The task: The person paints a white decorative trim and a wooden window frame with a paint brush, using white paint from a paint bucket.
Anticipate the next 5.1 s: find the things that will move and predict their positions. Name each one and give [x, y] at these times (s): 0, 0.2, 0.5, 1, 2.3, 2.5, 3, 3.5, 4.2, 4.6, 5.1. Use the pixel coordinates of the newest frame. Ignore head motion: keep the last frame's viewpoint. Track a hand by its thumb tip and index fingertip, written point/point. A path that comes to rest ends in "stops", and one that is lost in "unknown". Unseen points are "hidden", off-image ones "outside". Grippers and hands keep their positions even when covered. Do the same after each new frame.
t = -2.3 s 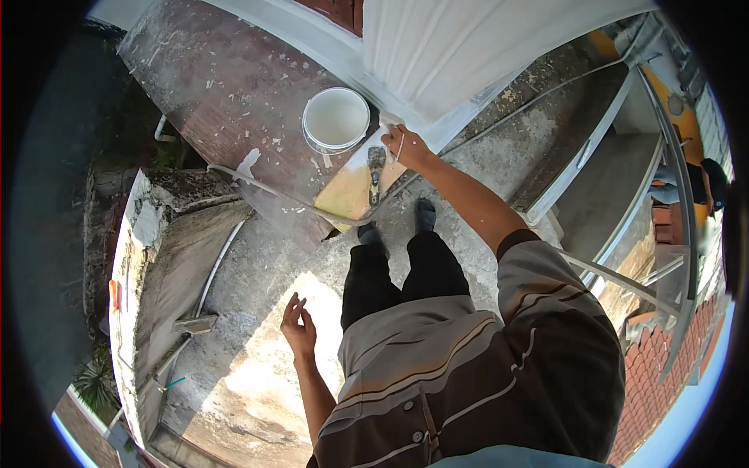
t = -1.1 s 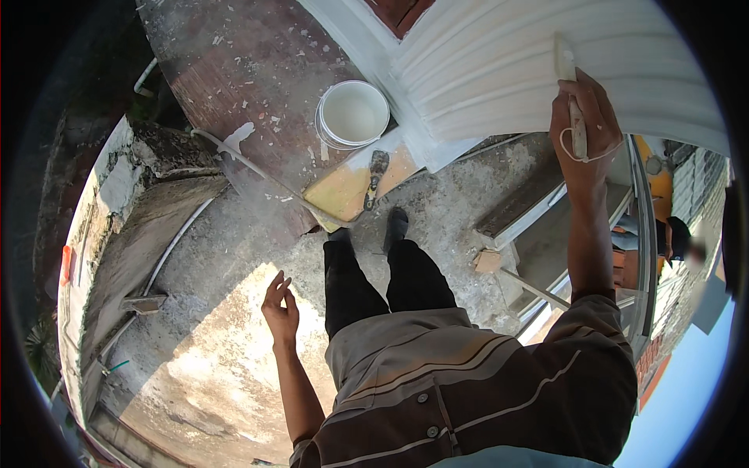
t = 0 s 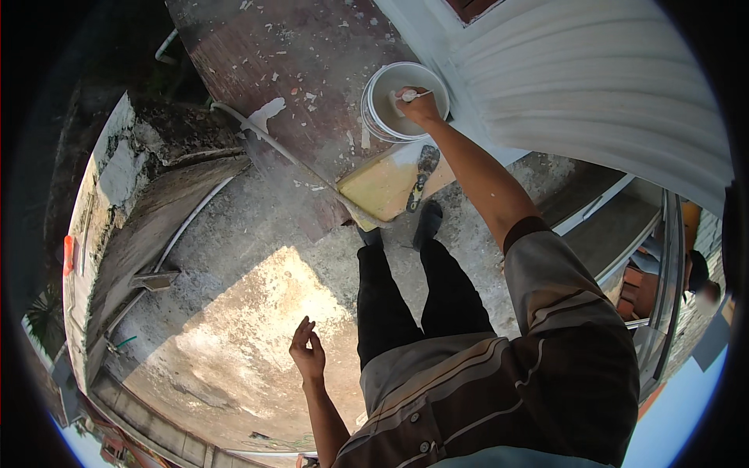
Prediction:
wide white paint brush: [408, 97] [405, 99] [410, 95] [443, 116] [623, 228] [651, 229] [681, 204] [695, 189] hidden hidden hidden
left hand: [309, 332]/[313, 321] [305, 332]/[308, 321] [305, 331]/[309, 319] [308, 325]/[311, 313] [514, 307]/[504, 311] [574, 283]/[571, 283] [634, 261]/[634, 261] [678, 269]/[673, 273] [692, 243]/[689, 246] [690, 272]/[684, 272] [673, 292]/[666, 291]
right hand: [393, 99]/[395, 95] [390, 103]/[394, 99] [407, 92]/[407, 88] [446, 114]/[448, 109] [629, 237]/[633, 226] [650, 246]/[655, 234] [681, 217]/[687, 206] [697, 203]/[697, 194] unknown

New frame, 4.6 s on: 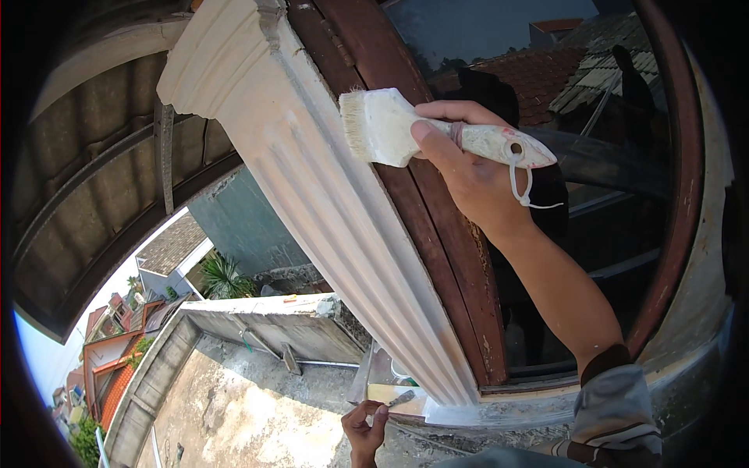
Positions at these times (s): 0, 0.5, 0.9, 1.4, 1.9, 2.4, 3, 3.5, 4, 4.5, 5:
wide white paint brush: [435, 135] [306, 32] [305, 34] [301, 49] [427, 262] [423, 274] [449, 311] [478, 389] [468, 370] [463, 332] [474, 386]
left hand: [384, 405]/[384, 410] [367, 416]/[369, 422] [373, 402]/[371, 402] [371, 380]/[367, 372] [383, 350]/[360, 319] [375, 359]/[358, 336] [388, 380]/[377, 360] [402, 396]/[397, 380] [393, 391]/[390, 377] [391, 391]/[388, 377] [385, 400]/[384, 387]
right hand: [413, 129]/[412, 115] [304, 19]/[312, 21] [305, 14]/[314, 15] [301, 30]/[311, 31] [415, 263]/[415, 253] [417, 281]/[420, 272] [443, 316]/[443, 307] [473, 390]/[475, 385] [469, 383]/[462, 373] [452, 331]/[448, 326] [468, 392]/[467, 385]

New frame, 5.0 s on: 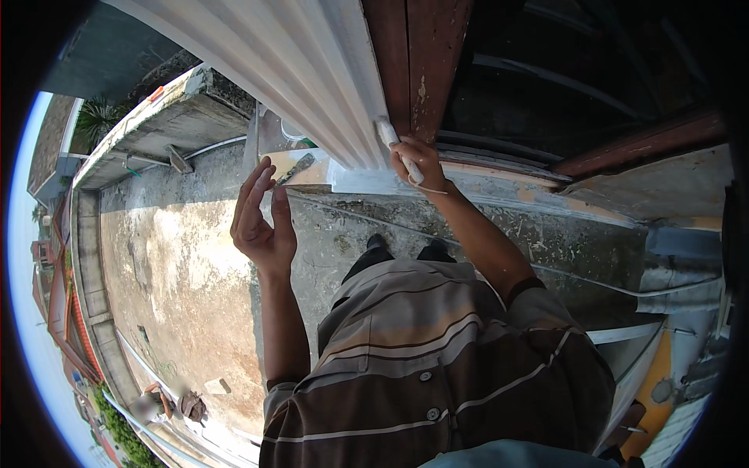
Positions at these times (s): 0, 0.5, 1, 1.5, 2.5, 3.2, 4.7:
wide white paint brush: [399, 150] [396, 135] [392, 135] [398, 172] [354, 148] [376, 179] [378, 151]
left hand: [277, 188]/[270, 167] [280, 187]/[271, 165] [271, 190]/[264, 173] [286, 191]/[282, 169] [239, 188]/[223, 168] [234, 215]/[220, 198] [243, 215]/[236, 200]
right hand: [391, 157]/[389, 148] [391, 152]/[384, 145] [387, 151]/[379, 136] [392, 177]/[389, 169] [362, 154]/[353, 142] [379, 180]/[368, 169] [382, 171]/[365, 163]

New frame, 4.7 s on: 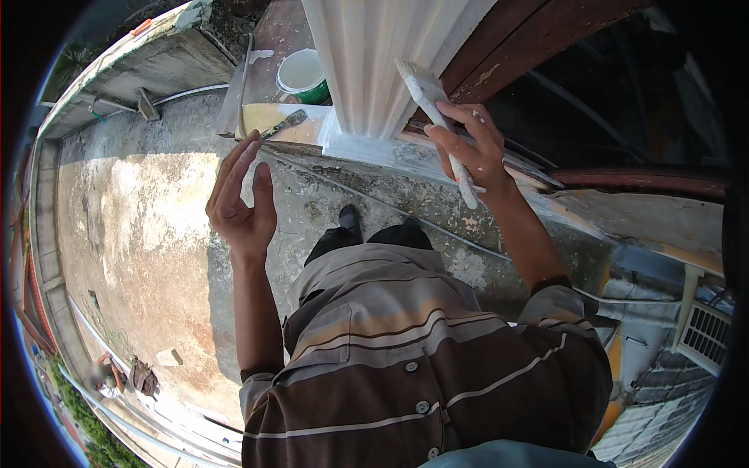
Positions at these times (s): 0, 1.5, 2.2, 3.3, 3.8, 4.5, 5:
wide white paint brush: [438, 123] [444, 22] [355, 69] hidden hidden hidden hidden
left hand: [263, 161]/[260, 139] [242, 168]/[239, 149] [252, 150]/[251, 128] [256, 124]/[254, 103] [245, 117]/[245, 96] [259, 116]/[261, 97] [269, 111]/[271, 92]
right hand: [433, 144]/[425, 131] [444, 27]/[433, 16] [364, 87]/[354, 78] unknown

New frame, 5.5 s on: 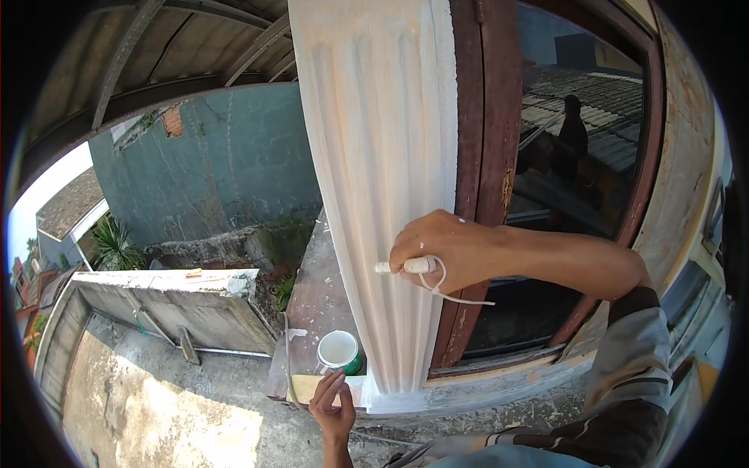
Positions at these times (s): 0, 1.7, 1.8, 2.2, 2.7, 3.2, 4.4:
wide white paint brush: [404, 266] hidden [367, 185] [408, 397] [407, 411] [392, 413] [354, 348]
left hand: [343, 384]/[343, 373] [336, 395]/[337, 385] [338, 397]/[339, 387] [371, 417]/[369, 406] [411, 423]/[406, 402] [390, 419]/[386, 415] [314, 446]/[308, 437]
right hand: [415, 265]/[405, 259] [355, 107]/[349, 103] [368, 221]/[364, 213] [414, 404]/[408, 399] [409, 414]/[407, 407] [400, 422]/[393, 411] [340, 347]/[345, 344]

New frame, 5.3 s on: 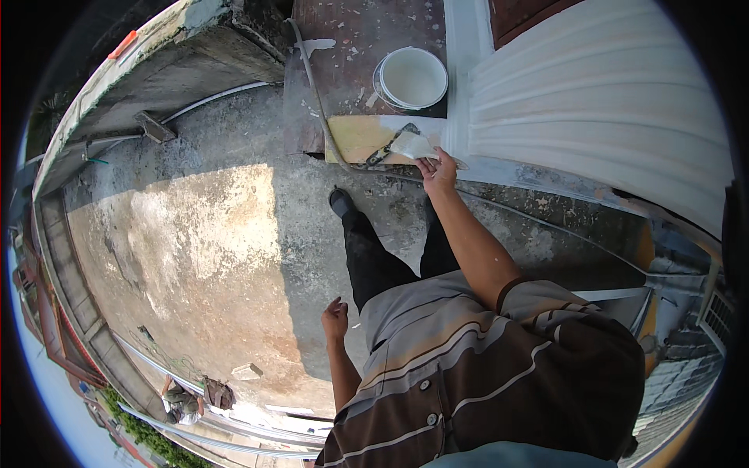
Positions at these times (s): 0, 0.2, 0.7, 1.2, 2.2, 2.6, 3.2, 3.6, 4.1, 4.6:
wide white paint brush: [424, 150] [420, 146] [426, 149] [398, 138] [414, 129] stops
thin long-handled paint brush: [137, 50] [137, 50] [137, 50] [137, 50] [193, 22] [358, 111] [430, 87] [426, 85] [430, 84] [440, 119]
left hand: [344, 303]/[339, 296] [312, 293]/[309, 286] [250, 241]/[248, 235] [163, 58]/[161, 50] [184, 32]/[188, 26] [341, 123]/[363, 119] [291, 174]/[300, 156] [278, 187]/[285, 169] [269, 190]/[273, 174] [265, 207]/[267, 190]
right hand: [436, 144]/[433, 143] [435, 149]/[430, 148] [441, 170]/[433, 175] [362, 155]/[363, 157] [291, 136]/[302, 124] [363, 136]/[375, 124] [421, 89]/[422, 88] [423, 89]/[422, 88] [437, 86]/[431, 92] [454, 130]/[447, 133]

